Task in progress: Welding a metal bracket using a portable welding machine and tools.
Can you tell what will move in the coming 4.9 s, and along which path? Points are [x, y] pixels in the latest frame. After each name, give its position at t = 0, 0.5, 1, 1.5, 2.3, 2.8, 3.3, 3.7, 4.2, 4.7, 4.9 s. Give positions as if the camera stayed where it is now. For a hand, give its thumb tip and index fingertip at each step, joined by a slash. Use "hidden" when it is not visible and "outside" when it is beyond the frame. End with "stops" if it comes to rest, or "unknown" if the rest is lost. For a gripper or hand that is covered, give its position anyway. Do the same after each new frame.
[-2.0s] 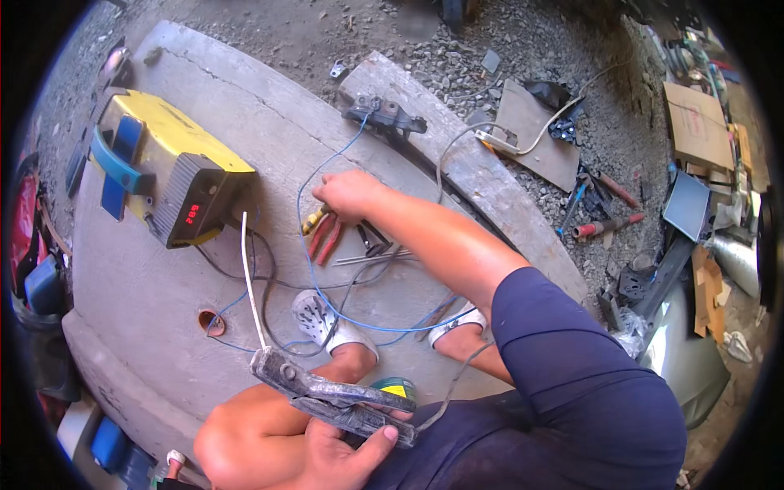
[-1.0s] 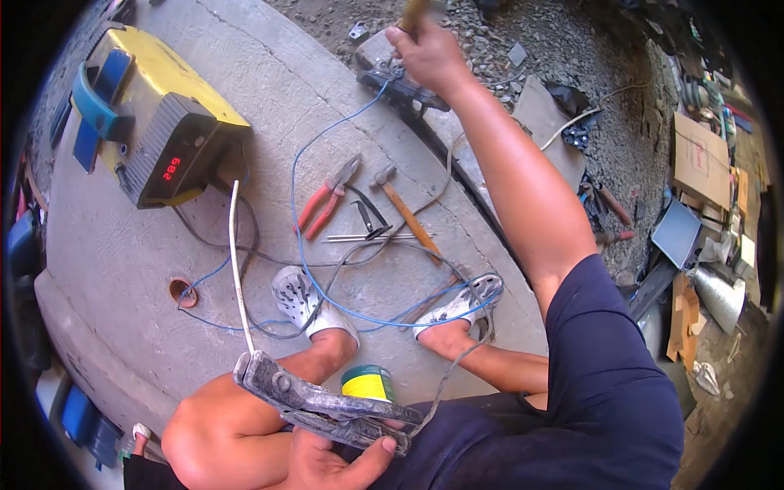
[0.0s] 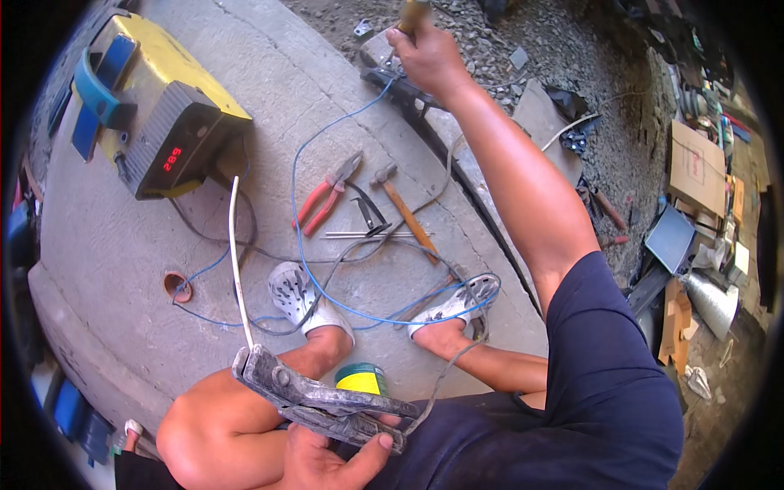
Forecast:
yellow-handled screwdriver: [408, 24] [415, 22] [409, 21] [408, 22] [410, 21] [413, 24] [387, 166] stops
welding electrode holder with rod: [316, 401] [317, 400] [319, 401] [318, 400] [318, 403] [322, 400] [329, 392] [336, 375] [391, 347] [525, 145] [498, 103]
left hand: [389, 427]/[390, 414] [389, 435]/[382, 412] [388, 425]/[381, 402] [388, 426]/[381, 404] [392, 431]/[383, 408] [396, 437]/[385, 411] [402, 435]/[389, 404] [399, 426]/[378, 388] [423, 419]/[411, 353] [451, 453]/[448, 392] [448, 465]/[445, 408]
right hand: [388, 32]/[400, 28] [389, 30]/[401, 28] [388, 31]/[398, 30] [388, 28]/[400, 28] [387, 30]/[398, 28] [392, 35]/[402, 32] [405, 168]/[401, 154] [405, 186]/[400, 158] [415, 417]/[456, 287] [526, 178]/[530, 127] [504, 131]/[501, 86]

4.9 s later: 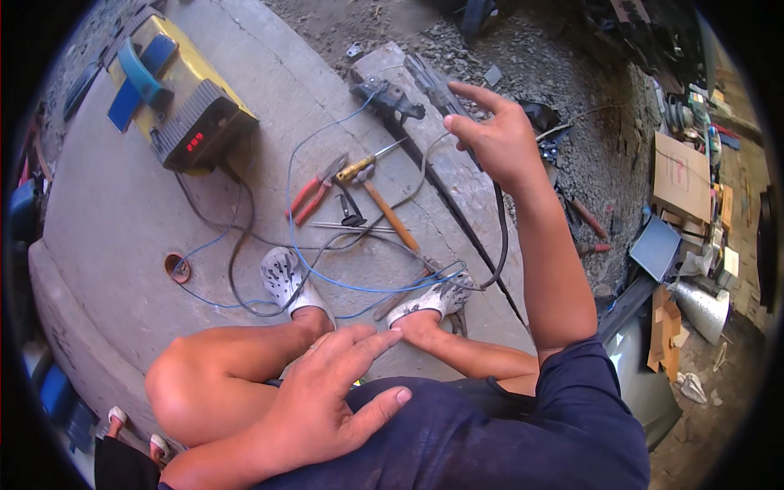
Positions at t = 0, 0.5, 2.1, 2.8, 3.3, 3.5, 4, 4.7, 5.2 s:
welding electrode holder with rod: [446, 103] [414, 85] [404, 86] [404, 86] [423, 79] [433, 76] [465, 67] [298, 322] [289, 324]
left hand: [405, 398]/[398, 333] [397, 403]/[389, 343] [393, 410]/[388, 354] [392, 409]/[390, 355] [393, 406]/[393, 350] [393, 410]/[388, 354] [382, 402]/[382, 345] [353, 367]/[332, 314] [345, 363]/[329, 321]
right hand: [449, 122]/[451, 91] [419, 104]/[420, 79] [411, 103]/[414, 82] [411, 103]/[412, 81] [438, 93]/[436, 79] [415, 99]/[408, 93] [465, 94]/[480, 51] [337, 367]/[357, 301] [424, 224]/[420, 200]

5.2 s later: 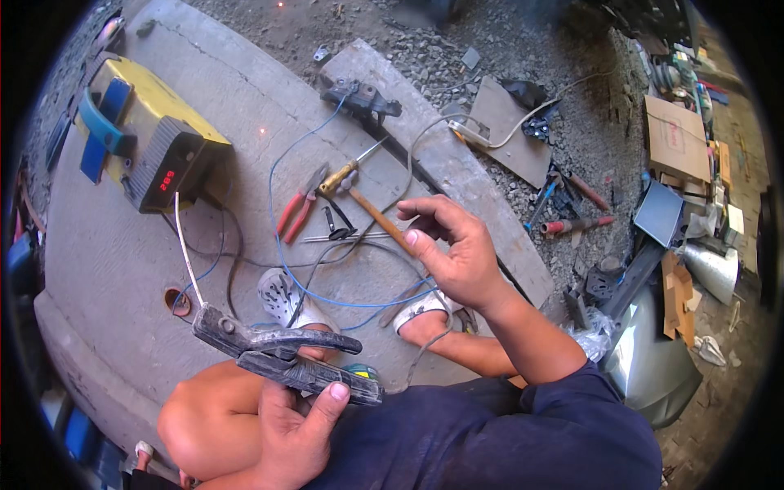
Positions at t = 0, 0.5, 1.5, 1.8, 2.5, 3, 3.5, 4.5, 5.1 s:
yellow-handled screwdriver: [349, 168] [349, 168] [373, 57] [359, 44] [345, 51] [354, 43] [358, 41] stops
left hand: [343, 392]/[321, 352] [348, 391]/[325, 348] [337, 388]/[310, 357] [340, 382]/[314, 347] [337, 382]/[314, 343] [335, 383]/[311, 343] [336, 383]/[314, 345] [332, 383]/[308, 343] [330, 377]/[305, 338]
right hand: [410, 235]/[403, 209] [404, 212]/[405, 197] [357, 84]/[359, 74] [346, 40]/[352, 31] [338, 54]/[345, 41] [347, 49]/[355, 41] [348, 49]/[353, 41] [348, 51]/[360, 43] [343, 55]/[356, 45]

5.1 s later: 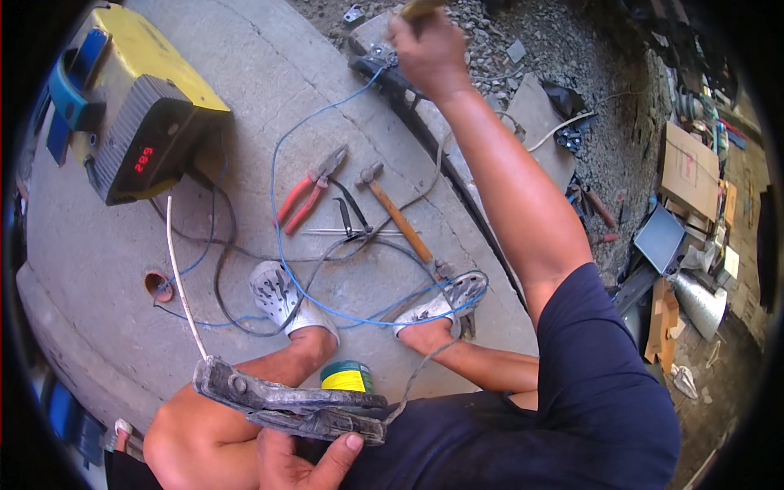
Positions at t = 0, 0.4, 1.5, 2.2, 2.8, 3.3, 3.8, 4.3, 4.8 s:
yellow-handled screwdriver: [413, 12] [409, 17] [423, 13] [417, 17] [438, 6] [427, 9] [415, 12] [413, 16] [452, 4]
welding electrode holder with rod: [287, 404] [286, 404] [286, 403] [287, 401] [284, 404] [280, 401] [271, 398] [277, 396] [279, 395]
left hand: [354, 437]/[320, 385] [351, 437]/[316, 391] [350, 443]/[308, 401] [354, 444]/[315, 405] [346, 446]/[308, 406] [330, 404]/[299, 368] [338, 426]/[310, 381] [336, 435]/[297, 402] [339, 426]/[303, 394]
right hand: [390, 19]/[407, 10] [394, 18]/[408, 12] [398, 20]/[414, 14] [398, 22]/[412, 19] [400, 18]/[413, 18] [395, 19]/[407, 18] [397, 14]/[410, 12] [396, 19]/[410, 17] outside

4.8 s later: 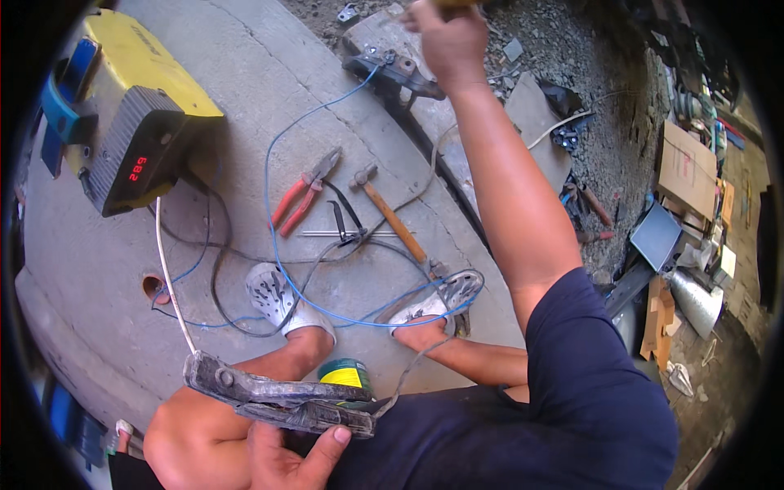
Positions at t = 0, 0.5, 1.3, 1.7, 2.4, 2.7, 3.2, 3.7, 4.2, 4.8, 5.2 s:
yellow-handled screwdriver: [447, 4] [424, 88] [540, 346] [543, 401] [571, 401] [565, 381] [545, 336] [546, 336] [560, 434] [462, 465] outside
welding electrode holder with rod: [276, 399] [289, 412] [288, 438] [294, 444] [315, 445] [263, 461] [65, 205] [84, 141] [75, 241] stops
dark metal bracket with holes: [393, 72] [392, 73] [450, 293] [448, 336] [479, 336] [484, 327] [495, 303] [498, 307] [510, 392] [412, 342] [347, 418]
left hand: [335, 428]/[299, 398] [348, 427]/[323, 381] [329, 446]/[302, 397] [327, 438]/[299, 399] [334, 426]/[311, 393] [282, 417]/[257, 372] [106, 179]/[90, 155] [133, 158]/[97, 146] [352, 424]/[298, 385] [426, 362]/[402, 317] [382, 469]/[374, 446]
right hand: outside [425, 103]/[443, 87] [511, 344]/[529, 314] [508, 394]/[528, 365] [534, 398]/[555, 368] [533, 378]/[554, 358] [533, 345]/[548, 332] [533, 344]/[548, 331] [540, 436]/[564, 428] [443, 472]/[472, 462] outside

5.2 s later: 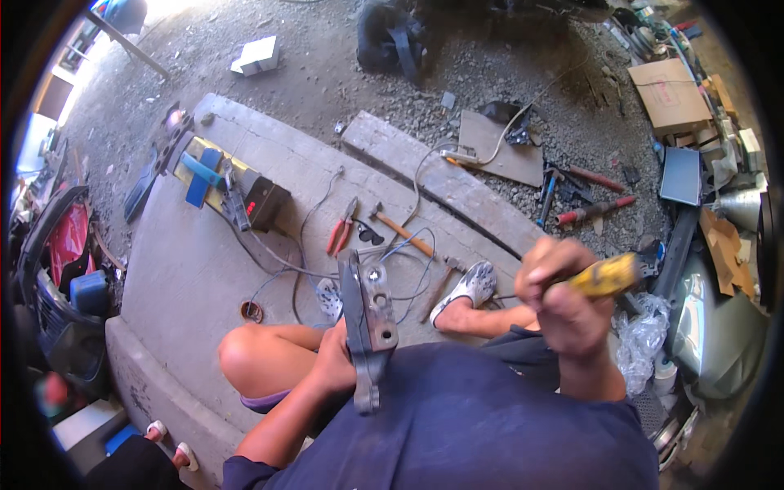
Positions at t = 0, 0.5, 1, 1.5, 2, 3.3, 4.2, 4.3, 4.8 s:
yellow-handled screwdriver: [581, 283] [565, 332] [514, 335] [489, 362] [516, 347] [420, 265] [400, 211] [399, 212] [423, 196]
dark metal bracket with holes: [366, 328] [376, 362] [374, 359] [377, 360] [374, 365] [387, 210] [389, 198] stops
thin blue ground wire: [370, 261] [370, 261] [370, 261] [370, 261] [370, 261] [370, 261] [382, 254] [383, 251] [380, 234]
left hand: [385, 353]/[375, 326] [394, 387]/[385, 359] [390, 388]/[387, 359] [393, 392]/[388, 360] [391, 394]/[391, 370] [403, 253]/[386, 237] [384, 232]/[375, 224] [384, 231]/[376, 223] [416, 212]/[404, 196]
right hand: [548, 301]/[528, 282] [625, 366]/[530, 384] [539, 362]/[468, 369] [498, 412]/[448, 388] [517, 343]/[471, 372] [411, 265]/[417, 229] [408, 212]/[410, 202] [408, 214]/[409, 203] [417, 207]/[414, 206]

